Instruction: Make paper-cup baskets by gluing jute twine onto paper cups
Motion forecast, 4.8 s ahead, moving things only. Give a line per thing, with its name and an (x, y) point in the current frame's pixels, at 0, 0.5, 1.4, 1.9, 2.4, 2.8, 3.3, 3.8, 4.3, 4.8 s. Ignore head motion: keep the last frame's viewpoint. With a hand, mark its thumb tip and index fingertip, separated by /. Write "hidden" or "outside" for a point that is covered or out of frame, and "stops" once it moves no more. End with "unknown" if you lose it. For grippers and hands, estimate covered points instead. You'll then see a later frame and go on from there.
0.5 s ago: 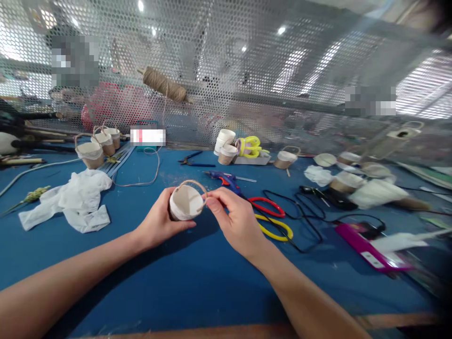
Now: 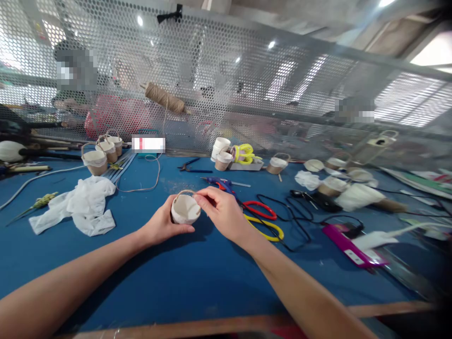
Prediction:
twine-wrapped cup basket with handle: (186, 210) (215, 185) (241, 167) stops
white printed paper cup: hidden hidden hidden hidden hidden hidden hidden (201, 155) (182, 205) (187, 207)
left hand: (194, 227)/(185, 197) (188, 215)/(179, 192) (183, 207)/(183, 198) (183, 207)/(182, 198) (183, 208)/(184, 199) (184, 208)/(185, 200) (185, 208)/(186, 200) (170, 183)/(167, 178) (187, 205)/(180, 189) (150, 190)/(146, 189)
right hand: (197, 195)/(194, 198) (230, 163)/(228, 169) (247, 158)/(249, 154) (246, 158)/(248, 155) (223, 145)/(224, 142) unknown

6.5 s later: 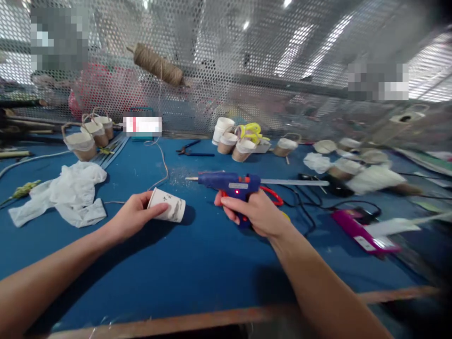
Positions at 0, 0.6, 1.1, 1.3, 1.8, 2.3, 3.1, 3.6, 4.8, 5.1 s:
blue hot glue gun: (232, 186) (230, 207) (229, 210) (230, 208) (230, 207) (230, 211) (230, 207) (228, 208) (229, 207) (228, 204)
right hand: (221, 198)/(220, 201) (220, 220)/(243, 232) (220, 221)/(238, 235) (220, 219)/(238, 234) (221, 220)/(239, 235) (220, 221)/(237, 235) (219, 220)/(236, 237) (219, 219)/(239, 237) (219, 217)/(239, 231) (217, 215)/(238, 229)

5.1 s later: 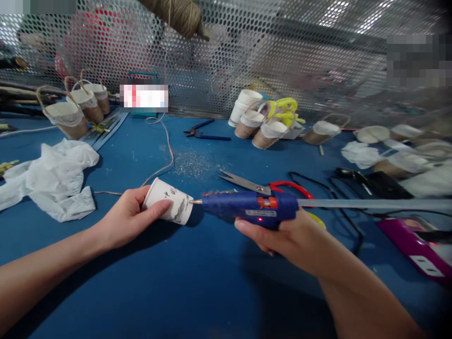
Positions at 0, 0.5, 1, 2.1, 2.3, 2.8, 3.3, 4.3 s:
right hand: (236, 223)/(263, 243) (236, 223)/(263, 245) (239, 227)/(268, 248) (235, 229)/(268, 253) (236, 222)/(266, 246) (235, 231)/(263, 254) (236, 227)/(268, 250) (233, 218)/(256, 236)

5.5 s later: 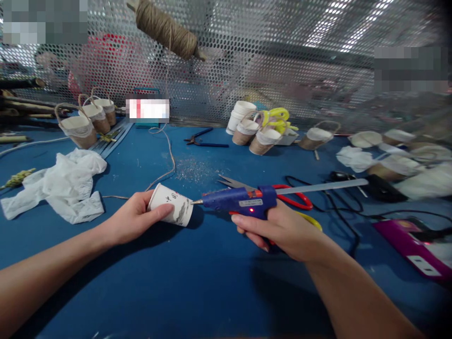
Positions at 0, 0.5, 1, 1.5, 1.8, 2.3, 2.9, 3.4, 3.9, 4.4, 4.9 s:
white printed paper cup: (172, 205) (170, 204) (170, 204) (171, 203) (172, 203) (179, 218) (189, 207) (179, 206) stops
blue hot glue gun: (242, 201) (240, 207) (240, 204) (242, 200) (239, 197) (266, 166) (242, 161) (232, 164) (236, 168) (242, 174) (242, 174)
jute twine strand: (174, 167) (174, 167) (174, 167) (174, 167) (174, 167) (174, 167) (174, 167) (171, 168) (157, 116) (174, 170) (175, 170)
left hand: (174, 206)/(177, 207) (175, 201)/(176, 204) (175, 197)/(175, 198) (175, 198)/(176, 200) (174, 200)/(175, 201) (179, 217)/(178, 214) (193, 193)/(190, 197) (122, 192)/(119, 194) (177, 166)/(177, 169) (179, 225)/(176, 220) (179, 228)/(172, 234)
right hand: (229, 215)/(243, 230) (228, 224)/(242, 235) (229, 223)/(243, 235) (230, 217)/(243, 230) (228, 209)/(239, 222) (257, 175)/(260, 175) (244, 163)/(248, 175) (237, 159)/(238, 162) (180, 165)/(185, 169) (202, 208)/(205, 217) (203, 215)/(204, 221)

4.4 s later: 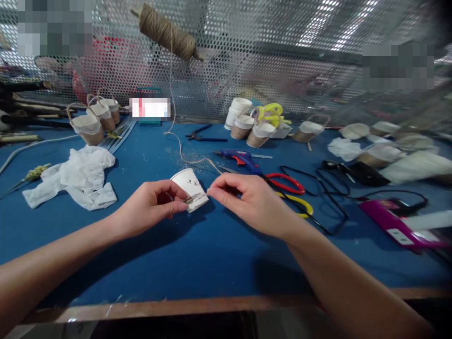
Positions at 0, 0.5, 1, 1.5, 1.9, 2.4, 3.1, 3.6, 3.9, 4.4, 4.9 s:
white printed paper cup: (189, 189) (189, 189) (189, 189) (189, 189) (189, 189) (189, 189) (189, 189) (189, 189) (188, 190) (188, 187) (189, 180)
left hand: (189, 205)/(185, 203) (188, 209)/(182, 215) (191, 208)/(184, 215) (190, 208)/(184, 215) (192, 209)/(184, 216) (191, 209)/(185, 216) (191, 210)/(185, 216) (192, 209)/(184, 216) (192, 208)/(182, 216) (193, 206)/(180, 207) (195, 202)/(178, 185)
right hand: (209, 189)/(211, 198) (209, 197)/(210, 203) (213, 194)/(218, 201) (211, 194)/(217, 201) (211, 195)/(215, 201) (210, 197)/(213, 202) (210, 195)/(212, 201) (209, 196)/(211, 201) (207, 195)/(201, 190) (207, 193)/(199, 184) (210, 188)/(203, 177)

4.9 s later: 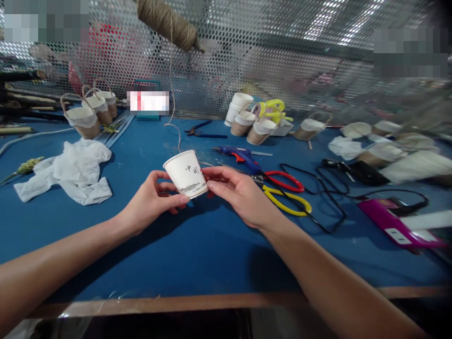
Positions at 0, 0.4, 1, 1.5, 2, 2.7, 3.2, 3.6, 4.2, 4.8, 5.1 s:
white printed paper cup: (186, 174) (183, 176) (174, 169) (185, 174) (177, 187) (178, 188) (178, 188) (174, 190) (175, 195) stops
left hand: (191, 197)/(175, 180) (191, 199)/(174, 172) (187, 188)/(167, 171) (178, 199)/(175, 184) (184, 194)/(187, 185) (185, 196)/(188, 185) (184, 204)/(189, 191) (178, 196)/(187, 191) (181, 191)/(189, 191) stops
right hand: (207, 184)/(200, 173) (209, 179)/(205, 175) (193, 191)/(196, 191) (205, 189)/(210, 192) (203, 196)/(204, 199) (202, 198)/(204, 200) (204, 200)/(206, 203) (205, 204)/(202, 208) (203, 202)/(203, 206) stops

